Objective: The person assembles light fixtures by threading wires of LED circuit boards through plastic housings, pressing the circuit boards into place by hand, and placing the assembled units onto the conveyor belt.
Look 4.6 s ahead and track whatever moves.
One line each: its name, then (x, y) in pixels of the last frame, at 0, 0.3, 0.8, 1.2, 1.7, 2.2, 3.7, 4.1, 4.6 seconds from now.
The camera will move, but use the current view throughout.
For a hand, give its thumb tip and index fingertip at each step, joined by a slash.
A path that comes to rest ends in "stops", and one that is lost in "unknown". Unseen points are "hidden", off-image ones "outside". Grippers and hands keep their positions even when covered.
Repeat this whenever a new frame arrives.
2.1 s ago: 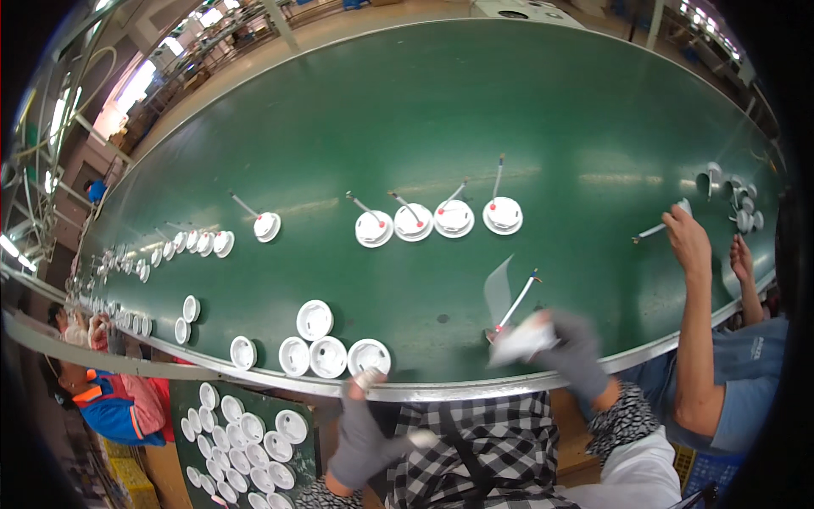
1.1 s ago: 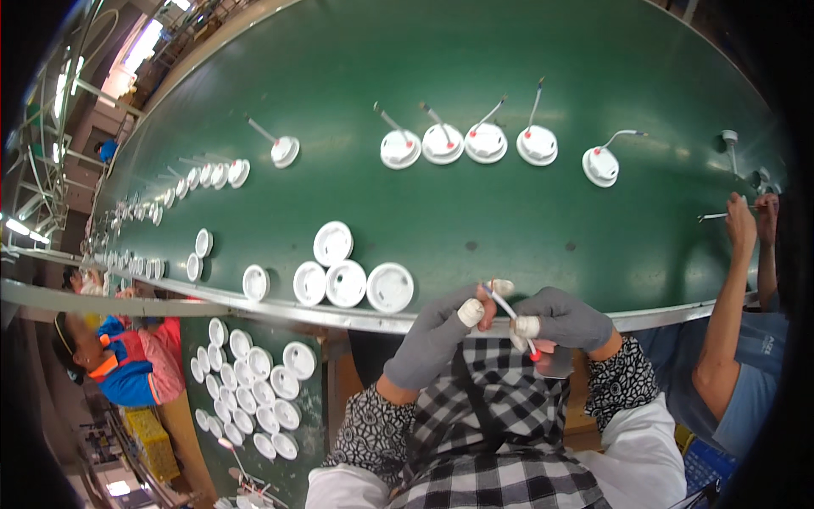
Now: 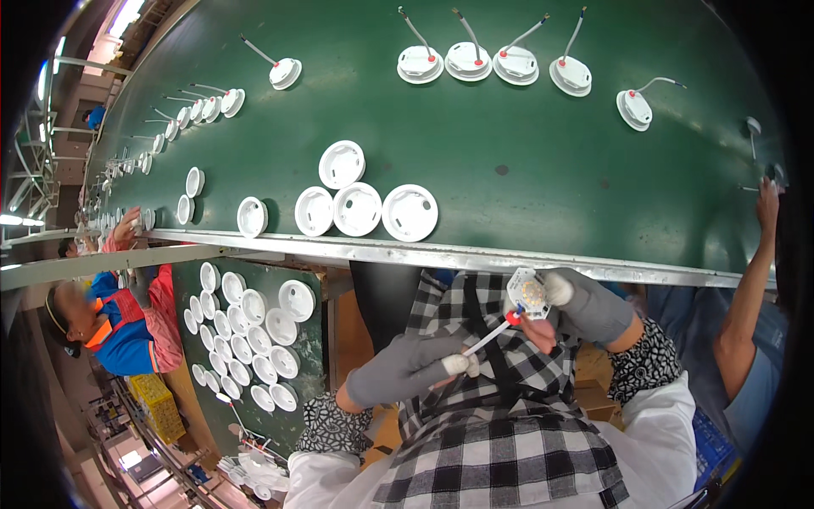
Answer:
LED circuit board with wire: (527, 295) (511, 302) (599, 199) (584, 191) (562, 224) (543, 243) (554, 304) (502, 299) (455, 317)
round white plastic housing: (342, 165) (342, 165) (342, 165) (369, 150) (510, 261) (494, 293) (408, 297) (400, 297) (411, 298)
left hand: (458, 362)/(469, 366) (487, 340)/(496, 339) (343, 201)/(346, 172) (351, 156)/(348, 133) (498, 302)/(474, 240) (518, 351)/(477, 259) (442, 313)/(377, 278) (425, 307)/(371, 282) (433, 305)/(383, 285)
right hand: (542, 284)/(525, 304) (509, 294)/(494, 303) (607, 186)/(596, 202) (586, 186)/(570, 197) (570, 223)/(556, 220) (559, 236)/(539, 237) (565, 304)/(555, 303) (494, 329)/(506, 313) (452, 333)/(457, 308)

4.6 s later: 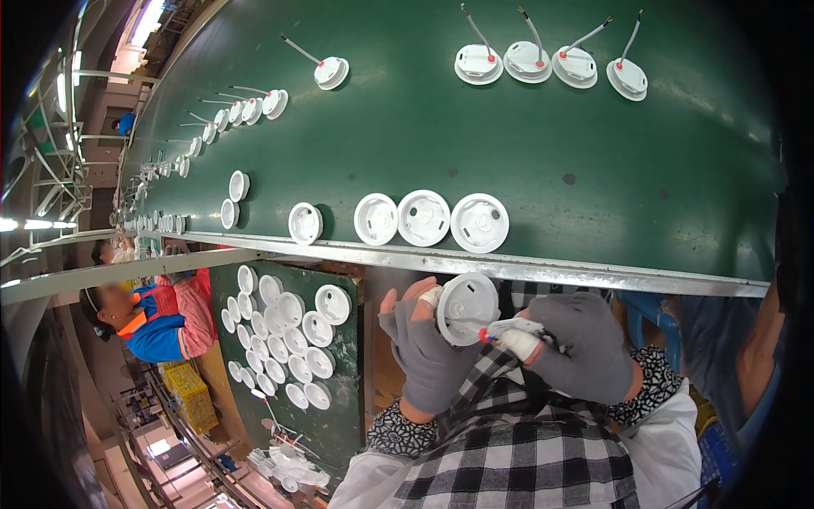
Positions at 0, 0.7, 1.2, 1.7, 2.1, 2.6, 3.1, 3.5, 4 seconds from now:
LED circuit board with wire: (514, 332) (500, 322) (500, 337) (525, 323) (518, 398) (518, 424) (516, 374) (500, 378) (507, 402)
round white plastic housing: (467, 309) (494, 324) (491, 336) (503, 324) (536, 382) (534, 417) (511, 374) (500, 379) (507, 404)
left hand: (486, 314)/(439, 295) (487, 352)/(460, 300) (467, 349)/(478, 315) (489, 361)/(488, 347) (488, 400)/(478, 409) (488, 395)/(478, 433) (512, 407)/(493, 343) (492, 417)/(498, 343) (513, 455)/(518, 367)
right hand: (509, 348)/(515, 321) (492, 367)/(505, 277) (494, 381)/(505, 289) (529, 389)/(523, 275) (531, 417)/(517, 362) (522, 448)/(516, 403) (505, 400)/(510, 336) (532, 386)/(535, 346) (545, 410)/(526, 413)

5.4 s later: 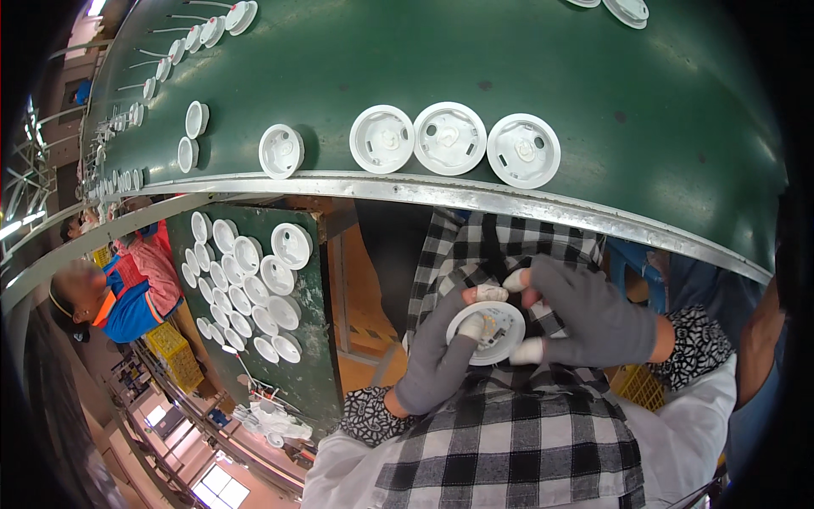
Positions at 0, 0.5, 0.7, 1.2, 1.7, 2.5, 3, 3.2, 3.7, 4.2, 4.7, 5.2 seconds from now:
round white plastic housing: (486, 333) (503, 331) (495, 325) (495, 327) (494, 334) (632, 126) (690, 67) stops
white cloth rag: (277, 421) (277, 421) (277, 421) (277, 421) (277, 421) (277, 421) (277, 421) (277, 421) (277, 421) (269, 427) (253, 436) (171, 422)
bunch of wired LED boards: hidden hidden hidden hidden hidden hidden (237, 419) (237, 419) (256, 405) (267, 395) (222, 436) (91, 383)
left hand: (479, 330)/(494, 293) (510, 375)/(502, 286) (508, 374)/(497, 283) (516, 364)/(494, 289) (513, 374)/(499, 293) (430, 226)/(362, 149) (422, 171)/(373, 113) (306, 263)/(257, 247) (253, 368)/(235, 376) (260, 394)/(259, 390) (202, 422)/(203, 417) (74, 347)/(74, 336)
right hand: (522, 344)/(514, 311) (499, 326)/(488, 306) (487, 322)/(476, 299) (497, 326)/(478, 301) (492, 336)/(471, 299) (645, 148)/(641, 112) (611, 183)/(638, 111) (546, 172)/(569, 88) (524, 138)/(543, 67) (514, 151)/(530, 98) (521, 143)/(537, 99) (559, 145)/(570, 106)

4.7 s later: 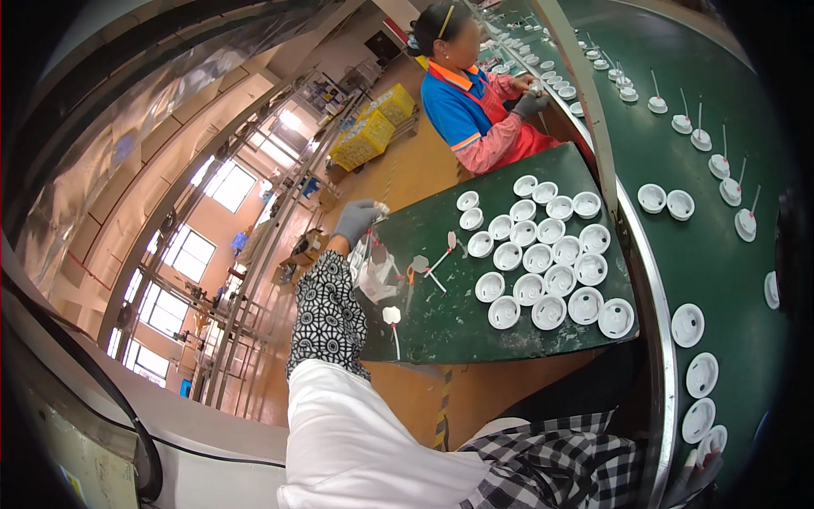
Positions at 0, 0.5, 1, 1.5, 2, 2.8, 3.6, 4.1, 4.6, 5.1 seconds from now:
white cloth rag: (374, 267) (456, 213) (676, 219) (616, 230) (518, 237) (346, 259) (357, 294) (366, 292) (365, 285) (379, 283)
bunch of wired LED boards: (374, 235) (491, 108) (701, 225) (696, 242) (699, 258) (725, 255) (727, 254) (737, 258) stops
left hand: (380, 210)/(384, 211) (501, 78)/(505, 77) (715, 216)/(717, 205) (631, 231)/(636, 206) (550, 192)/(563, 175) (306, 227)/(301, 215) (381, 300)/(385, 300) (352, 310)/(356, 310) (348, 284)/(343, 282) (385, 292)/(382, 282)
right hand: (692, 454)/(711, 451) (691, 473)/(707, 470) (685, 491)/(706, 482) (704, 341)/(719, 305) (691, 266)/(690, 249) (724, 278)/(720, 257) (733, 284)/(725, 261) (738, 287)/(732, 266) stops

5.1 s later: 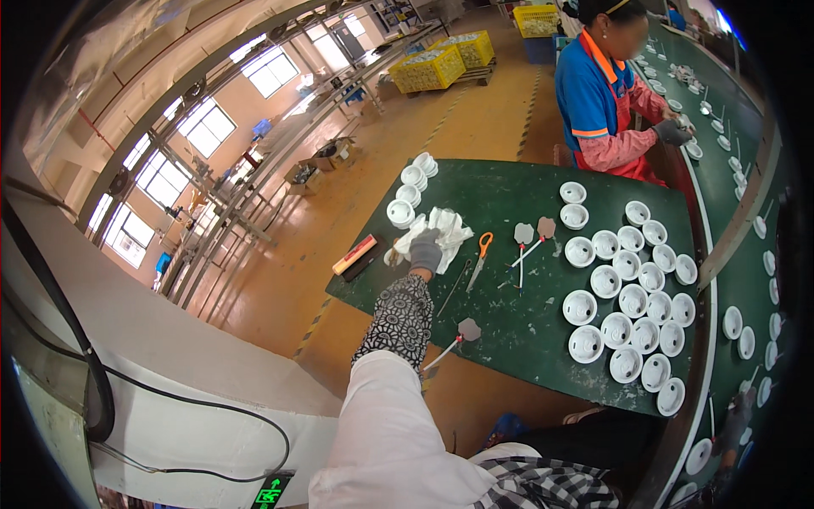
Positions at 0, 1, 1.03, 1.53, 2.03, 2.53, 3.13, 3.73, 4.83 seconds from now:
round white plastic housing: (698, 457) (698, 457) (698, 457) (698, 457) (698, 457) (692, 467) (684, 477) (726, 430) (726, 420)
bunch of wired LED boards: (745, 391) (744, 404) (746, 405) hidden (738, 419) hidden hidden hidden hidden
left hand: (437, 246)/(436, 233) (578, 272)/(601, 276) (591, 270)/(621, 281) outside/(701, 465) (731, 428)/(739, 421) unknown
right hand: (736, 409)/(740, 393) (736, 418)/(743, 404) (733, 424)/(740, 410) (717, 453)/(712, 442) unknown

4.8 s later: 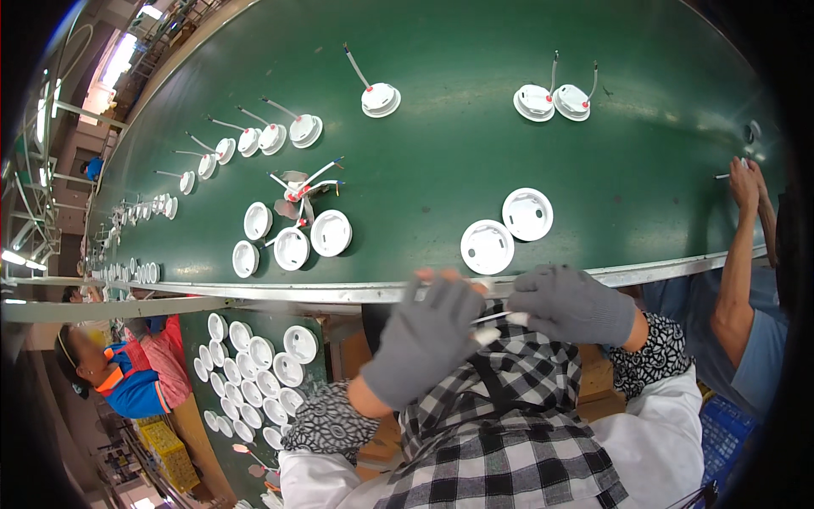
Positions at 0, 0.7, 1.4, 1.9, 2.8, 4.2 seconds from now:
round white plastic housing: (487, 247) (487, 247) (458, 239) (373, 225) stops
round white plastic housing: (528, 214) (528, 214) (528, 214) (528, 221) (473, 332) (409, 330)
LED circuit board with wire: (524, 313) (503, 328) (614, 220) (592, 210) (502, 263) (478, 338)
left hand: (477, 331)/(476, 287) (474, 361)/(483, 348) (476, 259)/(445, 205) (512, 209)/(512, 189) (485, 371)/(455, 296) (423, 340)/(380, 315)
right hand: (525, 318)/(516, 307) (490, 328)/(490, 336) (622, 207)/(613, 222) (601, 202)/(586, 206) (492, 255)/(490, 245) (469, 354)/(477, 338)

